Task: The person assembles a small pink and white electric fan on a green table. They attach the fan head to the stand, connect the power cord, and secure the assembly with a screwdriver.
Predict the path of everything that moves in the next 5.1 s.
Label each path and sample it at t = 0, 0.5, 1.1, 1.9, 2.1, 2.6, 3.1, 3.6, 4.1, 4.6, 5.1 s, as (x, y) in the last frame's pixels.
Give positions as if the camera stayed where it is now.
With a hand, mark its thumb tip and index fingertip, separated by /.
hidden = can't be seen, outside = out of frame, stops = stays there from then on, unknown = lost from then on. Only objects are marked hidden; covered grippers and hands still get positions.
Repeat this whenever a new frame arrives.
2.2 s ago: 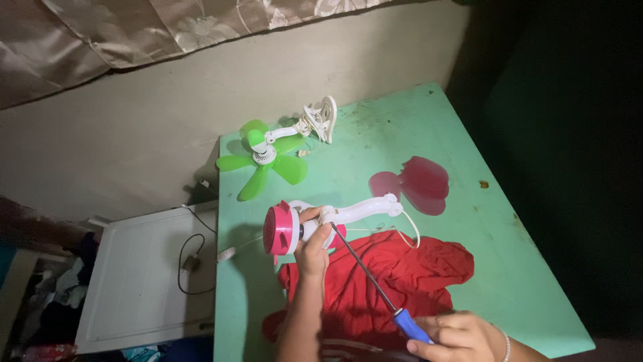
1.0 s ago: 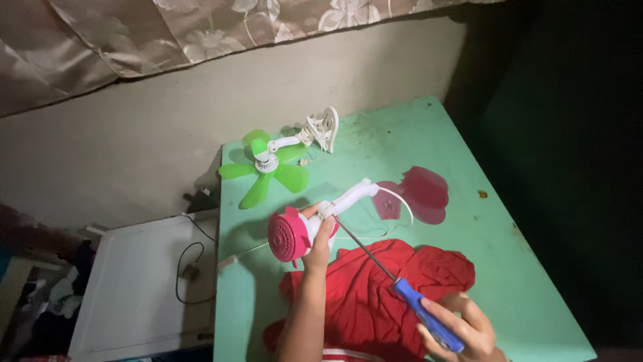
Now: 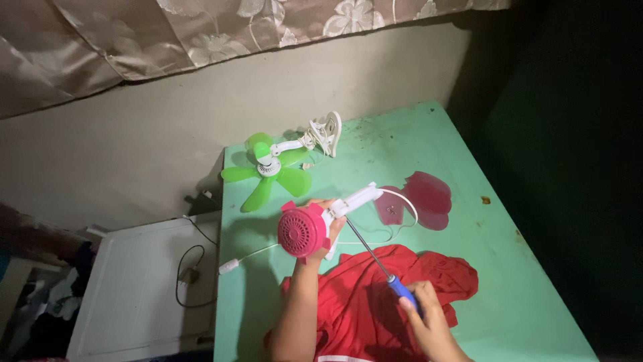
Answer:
pink and white fan head with arm: (321, 218) (329, 209) (322, 212) (320, 220) (320, 219) (316, 220) (320, 221) (320, 228) (336, 274) (341, 292) (326, 266)
blue-handled screwdriver: (389, 277) (388, 281) (380, 283) (391, 271) (385, 279) (378, 283) (382, 291) (387, 278) (376, 305) (393, 299) (392, 290)
left hand: (345, 220)/(334, 202) (348, 214)/(342, 199) (343, 215)/(336, 196) (342, 217)/(333, 199) (340, 218)/(332, 200) (336, 220)/(329, 202) (342, 224)/(335, 205) (341, 224)/(331, 208) (360, 274)/(350, 272) (365, 304)/(364, 313) (354, 256)/(341, 252)
right hand: (401, 300)/(403, 291) (412, 294)/(392, 297) (399, 303)/(386, 303) (403, 293)/(409, 283) (403, 296)/(396, 295) (395, 302)/(391, 293) (399, 300)/(387, 318) (398, 299)/(403, 292) (393, 308)/(377, 313) (388, 312)/(402, 295) (391, 306)/(404, 293)

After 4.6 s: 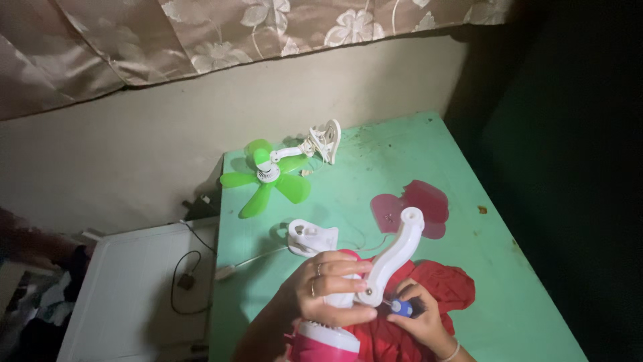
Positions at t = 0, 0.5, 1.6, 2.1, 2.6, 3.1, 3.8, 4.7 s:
pink and white fan head with arm: (348, 297) (331, 271) (308, 253) (312, 264) (327, 267) (332, 273) (340, 276) (340, 274)
left hand: (370, 309)/(371, 317) (359, 261)/(347, 257) (303, 243)/(310, 242) (304, 247)/(317, 251) (320, 261)/(334, 256) (324, 272)/(337, 264) (325, 274)/(339, 263) (332, 282)/(347, 268)
right hand: (388, 319)/(403, 302) (391, 313)/(404, 300) (387, 216)/(387, 217) (385, 217)/(386, 216) (370, 270)/(368, 263) (353, 286)/(346, 274) (359, 289)/(356, 279) (361, 287)/(355, 278)

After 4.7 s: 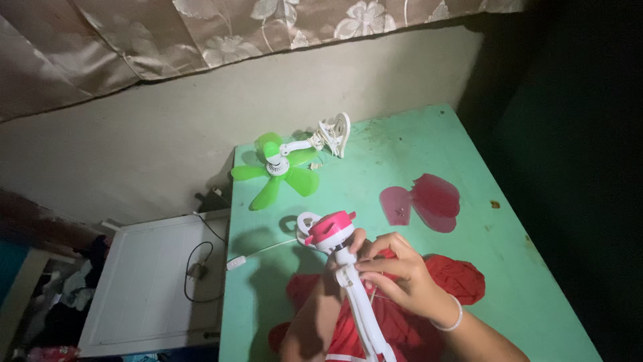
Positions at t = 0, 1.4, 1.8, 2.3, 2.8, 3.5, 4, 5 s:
pink and white fan head with arm: (346, 267) (352, 272) (355, 274) (355, 273) (357, 271) (354, 275) (354, 278) (358, 255)
left hand: (337, 275)/(353, 261) (344, 285)/(362, 266) (342, 283)/(360, 263) (343, 278)/(361, 261) (344, 281)/(364, 263) (341, 281)/(361, 260) (340, 282)/(362, 261) (348, 265)/(369, 243)
right hand: (366, 280)/(360, 271) (372, 281)/(370, 273) (370, 284)/(370, 277) (375, 282)/(370, 275) (374, 277)/(371, 271) (370, 288)/(368, 278) (370, 291)/(371, 284) (372, 261)/(371, 256)

